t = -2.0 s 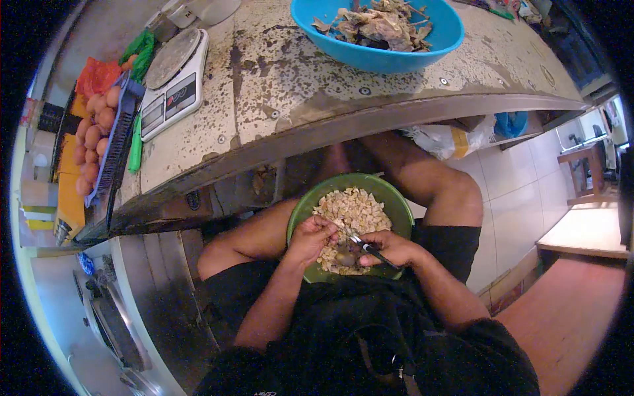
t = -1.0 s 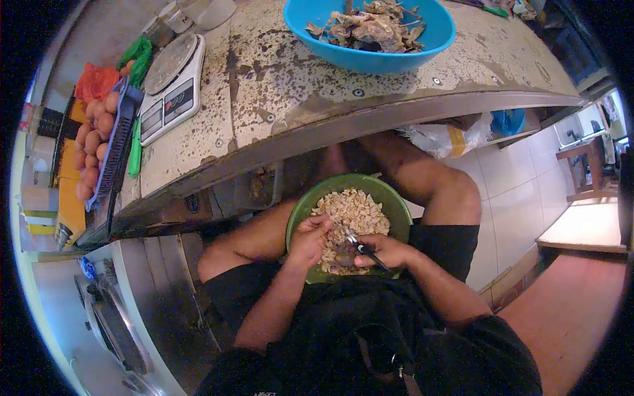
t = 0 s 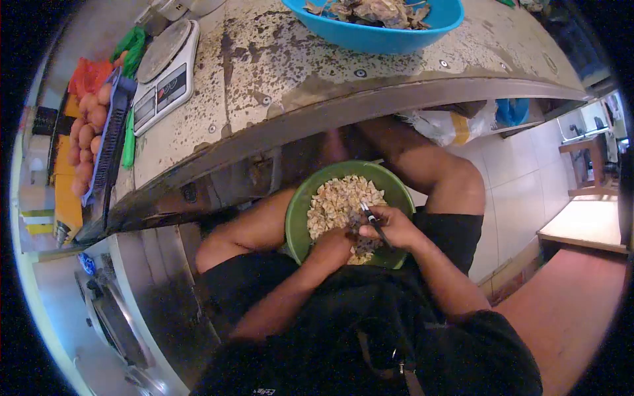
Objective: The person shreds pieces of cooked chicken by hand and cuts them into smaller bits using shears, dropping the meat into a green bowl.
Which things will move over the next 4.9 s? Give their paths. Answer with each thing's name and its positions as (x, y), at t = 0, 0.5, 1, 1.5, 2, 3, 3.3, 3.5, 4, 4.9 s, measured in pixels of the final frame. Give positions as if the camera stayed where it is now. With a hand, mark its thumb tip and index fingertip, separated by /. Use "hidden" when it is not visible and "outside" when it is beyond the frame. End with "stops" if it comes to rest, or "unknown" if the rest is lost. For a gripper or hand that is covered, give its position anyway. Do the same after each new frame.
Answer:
black-handled kitchen shears: (371, 218) (368, 219) (365, 218) (364, 219) (366, 215) (375, 204) (373, 207) (379, 202) (370, 210) (361, 228)
chunk of cooked chicken: hidden hidden (352, 234) (351, 228) (355, 223) (358, 218) (352, 219) (343, 223) (352, 221) (334, 212)
left hand: (346, 247)/(349, 238) (348, 258)/(348, 250) (358, 240)/(355, 232) (352, 229)/(348, 222) (356, 225)/(350, 221) (348, 219)/(351, 208) (355, 223)/(356, 209) (351, 225)/(349, 211) (350, 222)/(351, 209) (333, 207)/(330, 204)
right hand: (361, 229)/(361, 216) (360, 232)/(363, 213) (359, 235)/(366, 212) (356, 237)/(359, 210) (358, 231)/(364, 204) (363, 223)/(367, 198) (364, 226)/(366, 201) (367, 221)/(370, 197) (363, 224)/(367, 198) (358, 242)/(351, 230)

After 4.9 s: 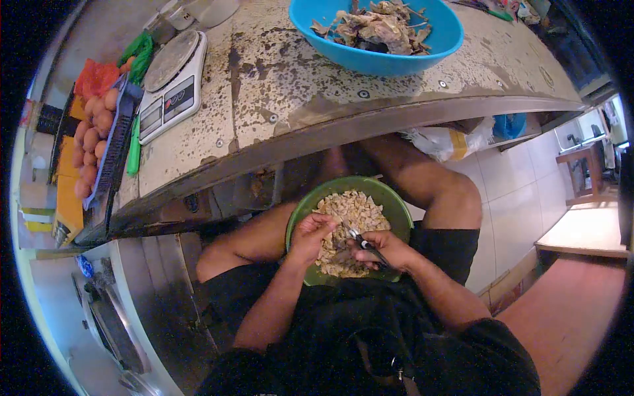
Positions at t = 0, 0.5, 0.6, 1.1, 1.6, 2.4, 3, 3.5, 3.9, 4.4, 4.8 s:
left hand: (333, 221)/(330, 218) (332, 221)/(328, 217) (335, 223)/(331, 219) (324, 217)/(324, 205) (325, 217)/(326, 210) (330, 222)/(323, 213) (329, 225)/(323, 215) (331, 224)/(329, 218) (330, 221)/(325, 217) (334, 225)/(328, 221) (328, 217)/(325, 213)

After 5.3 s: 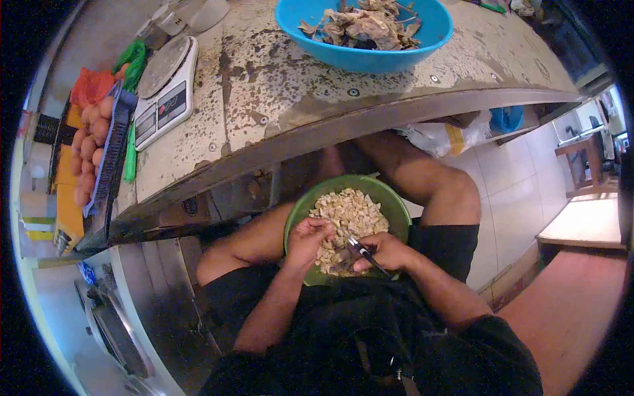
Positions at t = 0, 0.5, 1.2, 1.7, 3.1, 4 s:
black-handled kitchen shears: (360, 248) (358, 246) (356, 244) (358, 248) (368, 227) (365, 225)
chunk of cooked chicken: (332, 230) (326, 217) (330, 221) (336, 232) hidden hidden
left hand: (329, 224)/(326, 221) (324, 218)/(322, 210) (328, 221)/(327, 216) (331, 225)/(325, 223) (338, 254)/(336, 253) (348, 239)/(346, 235)
right hand: (357, 266)/(352, 249) (353, 263)/(350, 247) (351, 261)/(350, 250) (353, 265)/(350, 251) (359, 240)/(361, 228) (357, 240)/(361, 216)

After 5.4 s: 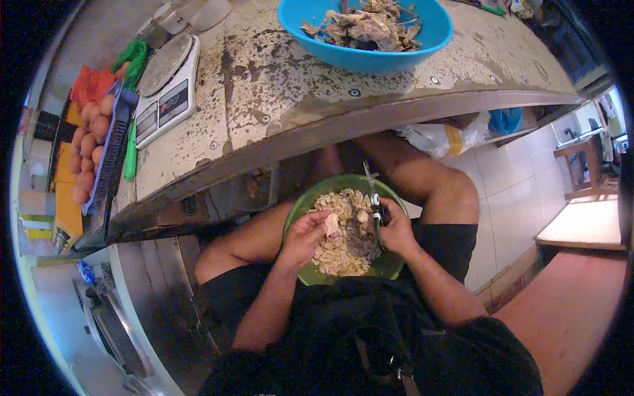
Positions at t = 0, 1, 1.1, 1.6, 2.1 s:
black-handled kitchen shears: (375, 206) (360, 242) stops
left hand: (326, 224)/(329, 210) (324, 218)/(323, 215) (320, 217)/(319, 214) stops
right hand: (366, 223)/(375, 199) (353, 256)/(351, 245) (355, 254)/(351, 242) (356, 258)/(351, 246) (354, 260)/(349, 244)

